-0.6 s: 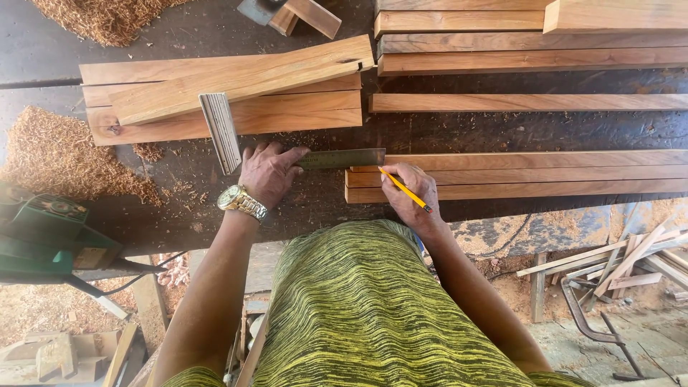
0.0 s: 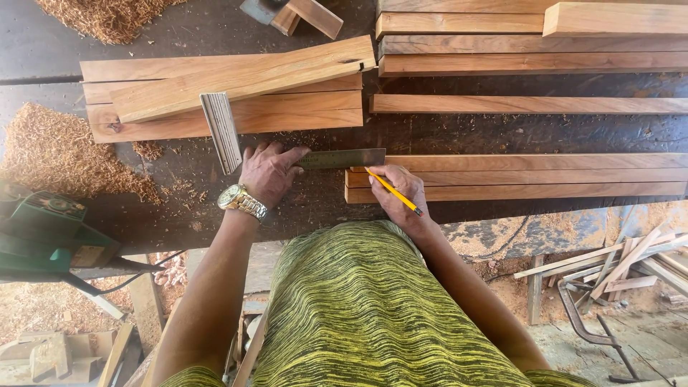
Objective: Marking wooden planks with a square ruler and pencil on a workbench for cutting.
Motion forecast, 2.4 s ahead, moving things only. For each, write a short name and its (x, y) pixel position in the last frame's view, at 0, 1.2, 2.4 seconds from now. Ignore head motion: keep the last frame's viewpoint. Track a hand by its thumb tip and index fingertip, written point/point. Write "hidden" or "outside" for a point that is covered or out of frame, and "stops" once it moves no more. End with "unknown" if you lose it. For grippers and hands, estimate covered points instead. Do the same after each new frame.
metal try square ruler: (306, 159) (307, 160) (205, 217)
yellow pencil: (393, 190) (393, 189) (426, 139)
left hand: (299, 170)/(306, 148) (300, 171)/(307, 149) (278, 199)/(270, 199)
right hand: (372, 179)/(373, 168) (371, 178)/(373, 168) (392, 135)/(391, 143)

